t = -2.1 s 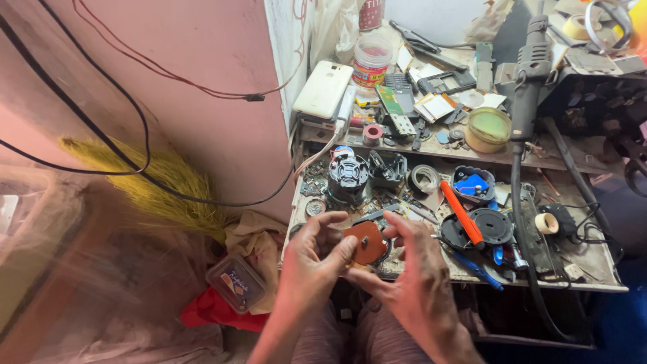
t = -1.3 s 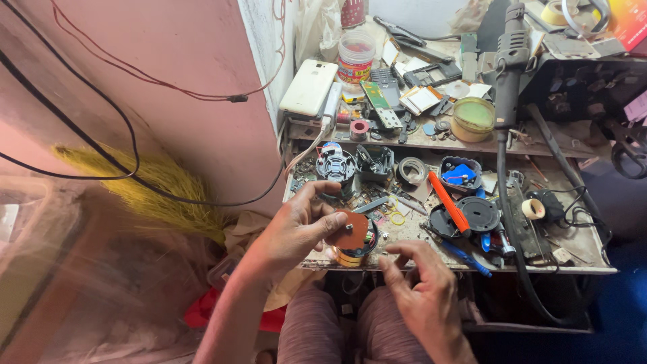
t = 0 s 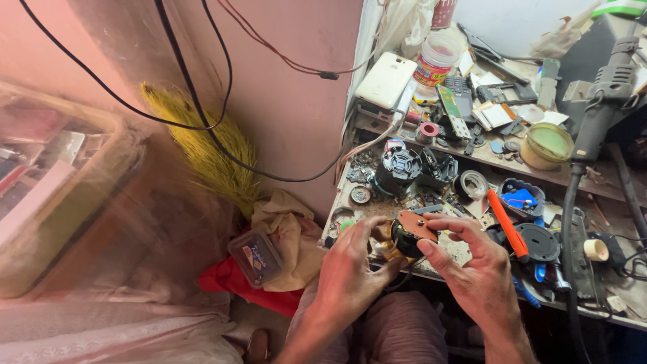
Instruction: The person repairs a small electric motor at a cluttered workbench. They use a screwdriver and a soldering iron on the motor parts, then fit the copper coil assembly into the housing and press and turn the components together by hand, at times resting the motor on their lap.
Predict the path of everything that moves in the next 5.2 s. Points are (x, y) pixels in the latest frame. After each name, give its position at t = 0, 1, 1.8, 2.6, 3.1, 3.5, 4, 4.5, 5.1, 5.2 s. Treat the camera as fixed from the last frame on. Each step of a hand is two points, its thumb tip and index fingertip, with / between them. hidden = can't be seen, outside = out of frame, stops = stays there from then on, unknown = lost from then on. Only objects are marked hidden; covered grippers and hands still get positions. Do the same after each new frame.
round brown-backed circuit board: (418, 224) (415, 232) (406, 232) (368, 235) (361, 229) (362, 232) (370, 236) (380, 240) (389, 230) (385, 229)
black and gold round housing: (404, 243) (400, 249) (404, 249) (390, 252) (389, 255) (390, 256) (394, 257) (394, 264) stops
left hand: (399, 264)/(383, 218) (378, 256)/(370, 208) (404, 257)/(390, 195) (365, 256)/(364, 205) (357, 245)/(359, 206) (358, 235)/(365, 221) (378, 202)/(373, 234) (391, 209)/(372, 248) (392, 240)/(382, 228) (385, 242)/(374, 236)
right hand: (423, 247)/(430, 226) (399, 249)/(435, 240) (387, 248)/(442, 223) (407, 258)/(416, 239) (402, 259)/(411, 250) (403, 260)/(410, 252) (401, 258)/(408, 246) (394, 253)/(404, 238) (413, 258)/(416, 244) (410, 258)/(414, 245)

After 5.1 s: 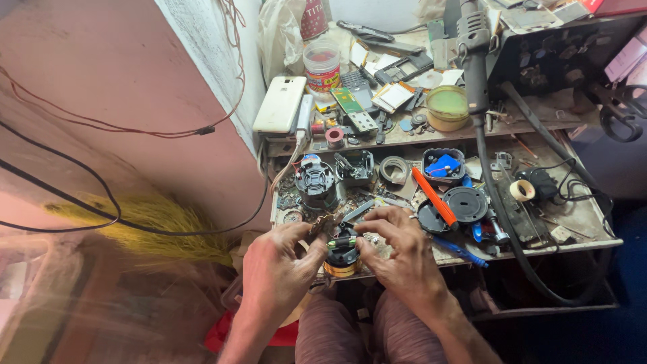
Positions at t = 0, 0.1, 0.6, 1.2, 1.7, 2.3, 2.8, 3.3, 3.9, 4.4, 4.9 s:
left hand: (324, 237)/(315, 229) (323, 241)/(315, 238) (326, 244)/(324, 235) (322, 241)/(314, 257) (323, 243)/(324, 249) (323, 243)/(320, 252) (325, 242)/(322, 252) (323, 242)/(315, 251) (325, 246)/(321, 247) (326, 244)/(322, 248) (318, 242)/(326, 239)
right hand: (361, 244)/(360, 229) (358, 245)/(359, 230) (352, 246)/(354, 236) (350, 243)/(352, 223) (352, 242)/(356, 217) (354, 251)/(361, 231) (350, 241)/(353, 232) (349, 238)/(352, 220) stops

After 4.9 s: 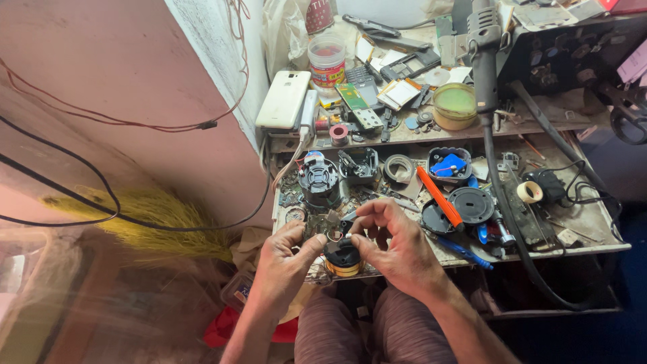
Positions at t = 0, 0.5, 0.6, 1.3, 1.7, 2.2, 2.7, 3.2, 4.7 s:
left hand: (323, 241)/(330, 238) (322, 240)/(324, 245) (323, 241)/(326, 246) (323, 243)/(331, 243) (320, 241)/(329, 241) (319, 240)/(331, 240) (319, 243)/(322, 242) (321, 240)/(315, 248) (317, 243)/(325, 250)
right hand: (353, 241)/(359, 216) (357, 238)/(352, 227) (356, 239)/(353, 229) (351, 249)/(354, 239) (347, 246)/(350, 238) (346, 246)/(347, 239) stops

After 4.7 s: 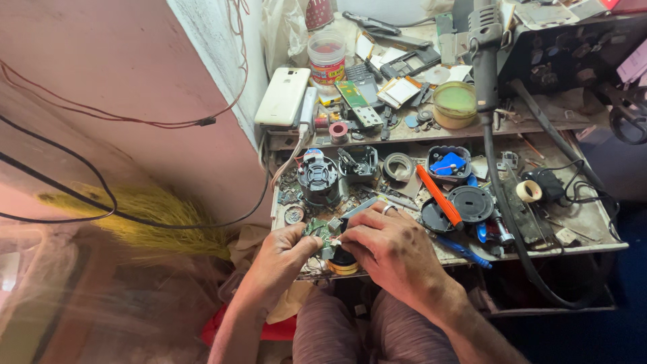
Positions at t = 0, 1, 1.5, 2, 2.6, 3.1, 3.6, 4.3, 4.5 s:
round brown-backed circuit board: (321, 235) (321, 234) (323, 232) (332, 225) (330, 227) (326, 223) (329, 229) (330, 232) (334, 238)
left hand: (316, 241)/(324, 248) (317, 240)/(315, 247) (325, 240)/(327, 241) (333, 243)/(317, 244) (329, 235)/(319, 235) (323, 236)/(316, 228) (323, 242)/(315, 239) (323, 244)/(318, 238) (328, 253)/(320, 244)
right hand: (350, 249)/(347, 242) (346, 249)/(347, 242) (346, 247)/(349, 241) (375, 227)/(373, 210) (374, 229)/(369, 209) (344, 268)/(361, 216) stops

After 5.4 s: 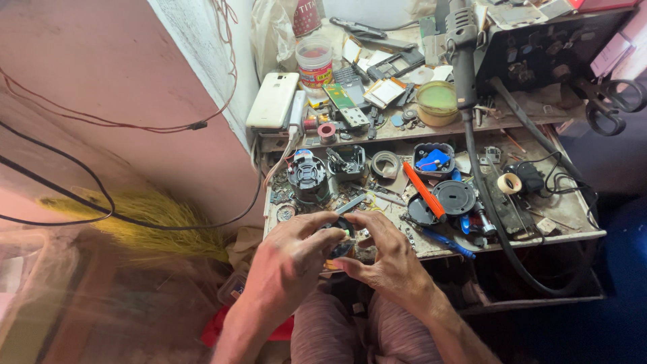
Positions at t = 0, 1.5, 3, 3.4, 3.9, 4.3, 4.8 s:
round brown-backed circuit board: (332, 237) (321, 229) (317, 230) (320, 227) (322, 226) (330, 240) (330, 215)
black and gold round housing: (340, 245) (322, 255) stops
left hand: (327, 249)/(337, 232) (325, 248)/(292, 201) (331, 257)/(317, 239) (320, 254)/(315, 245) (275, 231)/(262, 203) (310, 254)/(305, 231) (314, 222)/(308, 204)
right hand: (334, 264)/(346, 217) (335, 246)/(329, 228) (333, 240)/(328, 224) (341, 237)/(333, 224) (341, 235)/(333, 223) (338, 228)/(335, 217) (350, 214)/(349, 196)

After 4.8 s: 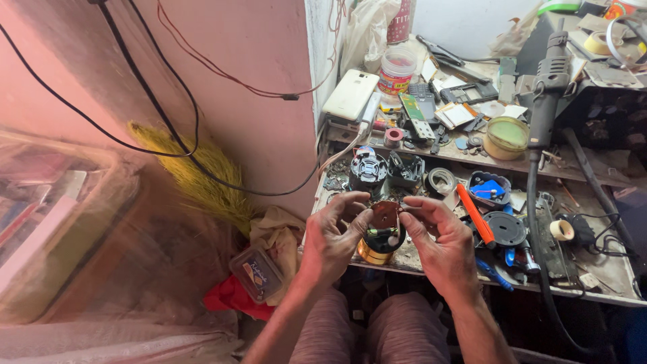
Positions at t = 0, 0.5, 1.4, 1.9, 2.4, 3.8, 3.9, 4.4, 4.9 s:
black and gold round housing: (380, 244) (380, 244) (380, 244) (380, 244) (377, 238) (370, 234) stops
small white piece: hidden hidden hidden hidden hidden (408, 195) (408, 195) (391, 183) (383, 185)
left hand: (369, 216)/(366, 199) (367, 223)/(370, 213) (366, 228)/(363, 213) (366, 228)/(360, 221) (356, 227)/(355, 222) (403, 198)/(389, 202) (399, 193)/(384, 198) (386, 185)/(375, 198) (381, 186)/(374, 198)
right hand: (403, 219)/(406, 203) (408, 229)/(412, 208) (413, 205)/(412, 188) (412, 214)/(417, 200) (384, 243)/(396, 213) (383, 245)/(399, 215) (383, 246)/(399, 216) (383, 244)/(394, 211) (385, 242)/(394, 212)

